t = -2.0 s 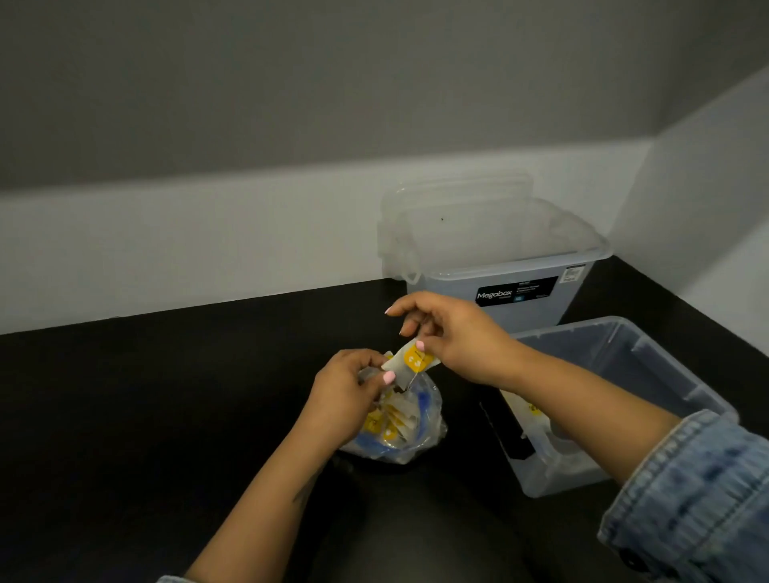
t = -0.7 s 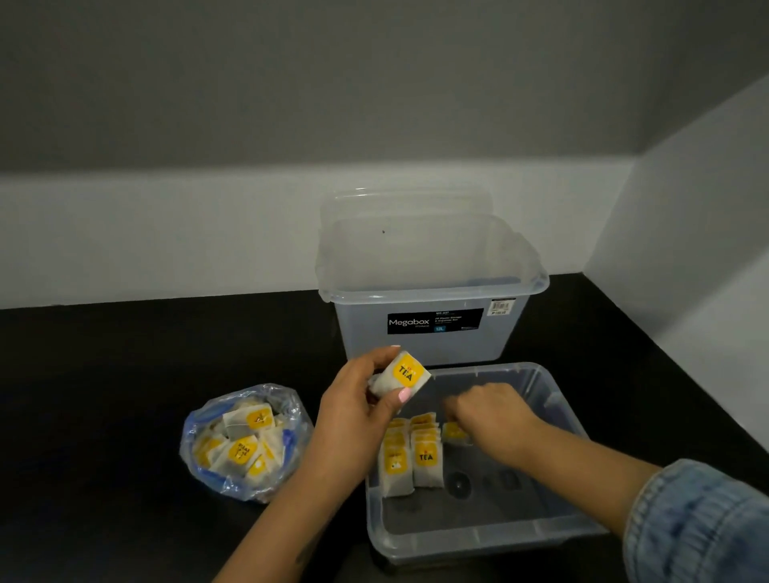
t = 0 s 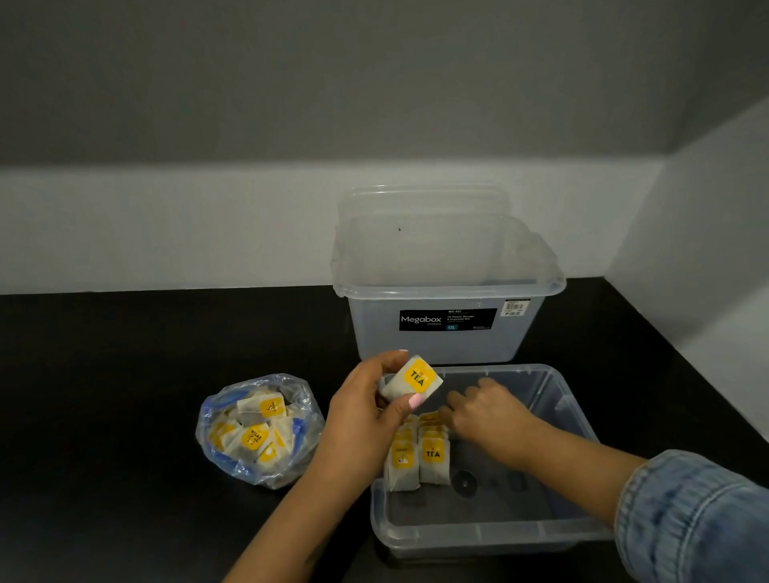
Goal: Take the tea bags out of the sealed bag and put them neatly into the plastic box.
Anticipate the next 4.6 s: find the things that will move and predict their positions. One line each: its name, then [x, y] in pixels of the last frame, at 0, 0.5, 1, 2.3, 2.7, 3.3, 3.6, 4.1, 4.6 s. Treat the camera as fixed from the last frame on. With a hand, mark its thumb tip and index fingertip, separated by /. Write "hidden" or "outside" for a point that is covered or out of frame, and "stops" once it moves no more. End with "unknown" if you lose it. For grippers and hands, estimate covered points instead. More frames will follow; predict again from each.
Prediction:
tea bag with yellow tag: [412, 380] [436, 377] [481, 428] hidden hidden [446, 432] stops
tea bag with yellow tag: hidden hidden hidden hidden hidden hidden hidden [271, 402] [407, 371]
tea bag with yellow tag: hidden hidden hidden hidden hidden hidden hidden [221, 370] [300, 359]
left hand: [418, 393]/[409, 351] [443, 394]/[430, 348] [420, 398]/[425, 353] [367, 386]/[381, 354] [262, 399]/[279, 379] [258, 414]/[266, 395] [259, 393]/[261, 383] [234, 359]/[232, 355] [308, 346]/[305, 344]
right hand: [498, 454]/[476, 433] [451, 370]/[452, 374] [479, 406]/[480, 407] [437, 402]/[449, 394] [383, 375]/[398, 377] [268, 417]/[282, 402] [284, 428]/[293, 410] [283, 383]/[281, 392] [412, 355]/[415, 357]

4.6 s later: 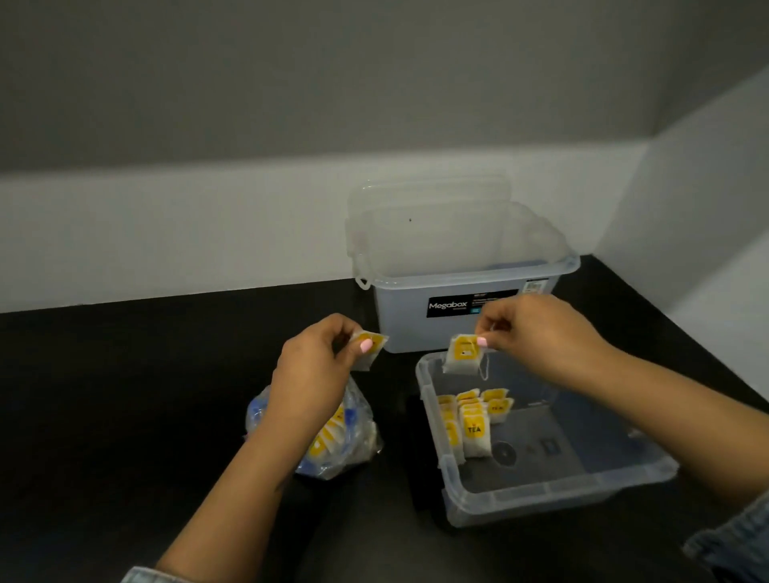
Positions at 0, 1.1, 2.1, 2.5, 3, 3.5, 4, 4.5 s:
tea bag with yellow tag: [464, 353] [502, 417] hidden hidden hidden hidden hidden hidden
tea bag with yellow tag: [367, 350] [448, 367] [512, 409] [507, 425] [505, 423] stops
left hand: [365, 338]/[363, 336] [445, 355]/[442, 355] [489, 379]/[491, 354] [447, 374]/[453, 354] [373, 361]/[380, 342] [316, 411]/[327, 403] [341, 418]/[311, 411] [310, 384]/[323, 376]
right hand: [467, 338]/[472, 339] [517, 390]/[510, 395] [518, 391]/[516, 387] [510, 405]/[505, 406] [507, 405]/[506, 403] [452, 353]/[465, 355] [402, 364]/[413, 366] [372, 367]/[379, 372]

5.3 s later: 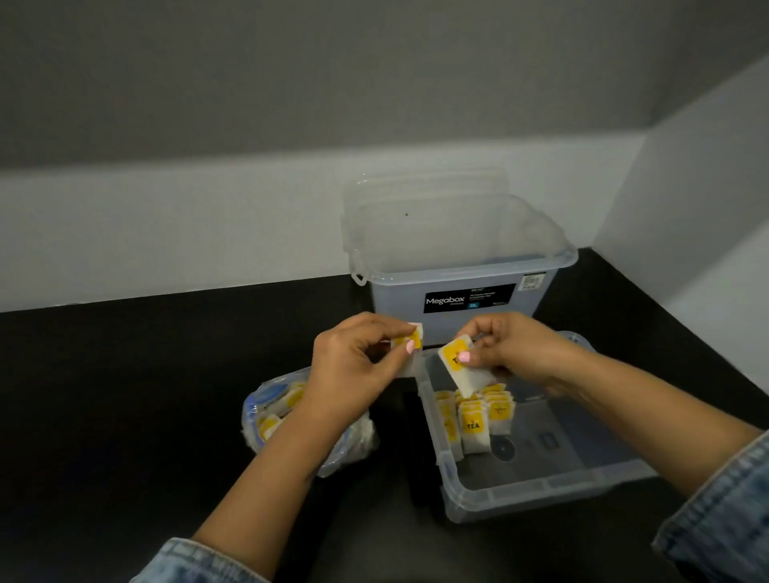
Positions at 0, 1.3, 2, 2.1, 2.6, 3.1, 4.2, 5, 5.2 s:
tea bag with yellow tag: [464, 364] [505, 419] stops
tea bag with yellow tag: [408, 349] [476, 368] [541, 385] [536, 389] [517, 392] hidden [518, 389] stops
left hand: [409, 342]/[414, 325] [471, 365]/[471, 362] [479, 377]/[491, 349] [471, 383]/[485, 353] [459, 384]/[477, 361] [457, 377]/[468, 357] [296, 433]/[292, 412] [306, 428]/[293, 405] [301, 409]/[295, 394]
right hand: [454, 364]/[451, 352] [515, 411]/[519, 394] [554, 370]/[543, 370] [558, 379]/[541, 372] [538, 380]/[531, 376] [523, 379]/[519, 381] [331, 389]/[325, 382] [320, 417]/[318, 393] [317, 418]/[314, 404]

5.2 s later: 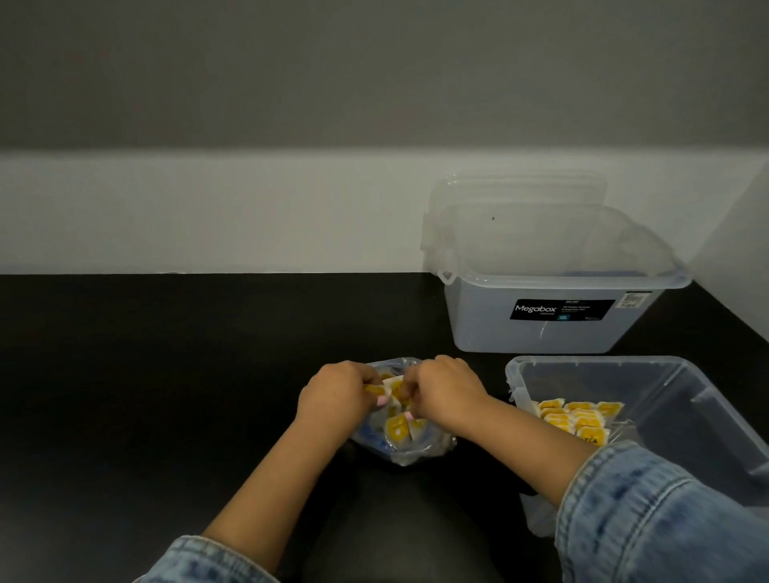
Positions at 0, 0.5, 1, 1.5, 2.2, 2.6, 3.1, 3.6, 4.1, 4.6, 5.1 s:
tea bag with yellow tag: [398, 389] [399, 378] [435, 352] [586, 340] [613, 415] stops
tea bag with yellow tag: [376, 396] [376, 373] [414, 358] [476, 349] [522, 364] [530, 373] [586, 384] [656, 420] [619, 425] [624, 434] [624, 434]
left hand: [387, 397]/[379, 382] [387, 363]/[387, 363] [419, 343]/[425, 333] [475, 336]/[480, 326] [523, 351]/[525, 344] [531, 363]/[532, 354] [600, 385]/[576, 351] [554, 385]/[554, 343] [541, 391]/[544, 355] [421, 365]/[432, 351] [399, 388]/[407, 359]
right hand: [401, 408]/[396, 394] [391, 382]/[393, 378] [431, 347]/[432, 345] [589, 336]/[591, 330] [639, 400]/[624, 396] [637, 402]/[625, 392] [576, 362]/[572, 357] [655, 398]/[646, 400] [631, 400]/[621, 400] [610, 379]/[612, 364] [467, 370]/[473, 359]

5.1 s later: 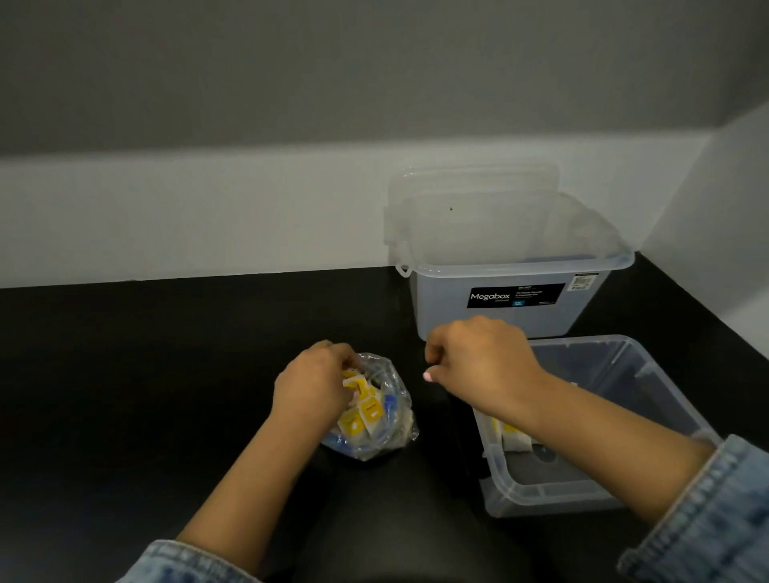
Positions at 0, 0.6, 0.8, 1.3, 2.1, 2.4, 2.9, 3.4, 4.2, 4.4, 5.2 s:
tea bag with yellow tag: hidden hidden [341, 394] [342, 390] [586, 411] [567, 413] [567, 412] [592, 413] hidden hidden hidden
tea bag with yellow tag: hidden [326, 380] [320, 373] [318, 348] [437, 337] [441, 346] [470, 355] [560, 380] [569, 423] stops
left hand: [356, 385]/[363, 356] [323, 374]/[321, 361] [311, 364]/[311, 353] [309, 343]/[308, 331] [434, 329]/[430, 317] [439, 336]/[435, 322] [470, 347]/[465, 335] [559, 372]/[547, 345] [526, 378]/[525, 333] [525, 377]/[523, 332] [512, 372]/[508, 329]
right hand: [415, 363]/[423, 352] [368, 404]/[364, 384] [371, 416]/[366, 391] [358, 384]/[356, 376] [593, 395]/[584, 394] [575, 387]/[570, 387] [572, 392]/[566, 377] [567, 393]/[553, 361] [585, 397]/[581, 402] [587, 412]/[579, 388] [591, 419]/[587, 399]

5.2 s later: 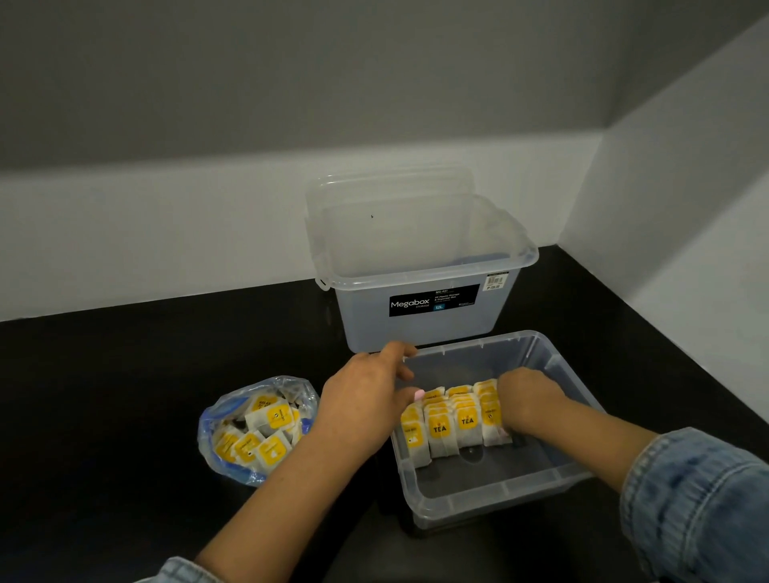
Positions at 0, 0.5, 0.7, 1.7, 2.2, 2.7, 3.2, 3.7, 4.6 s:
tea bag with yellow tag: hidden hidden hidden hidden hidden [242, 434] [264, 377] [412, 362] hidden
tea bag with yellow tag: hidden hidden hidden hidden hidden [230, 432] [251, 368] [367, 359] [435, 400]
left hand: [424, 382]/[419, 338] [410, 386]/[405, 342] [397, 382]/[396, 346] [217, 440]/[203, 385] [214, 437]/[200, 387] [203, 422]/[200, 387] [265, 395]/[272, 372] [359, 355]/[373, 364] [438, 394]/[439, 396]
right hand: [511, 415]/[508, 395] [508, 444]/[487, 434] [509, 451]/[492, 441] [244, 443]/[251, 431] [230, 453]/[240, 433] [236, 420]/[233, 422] [264, 367]/[265, 358] [402, 354]/[398, 342] [507, 379]/[500, 369]

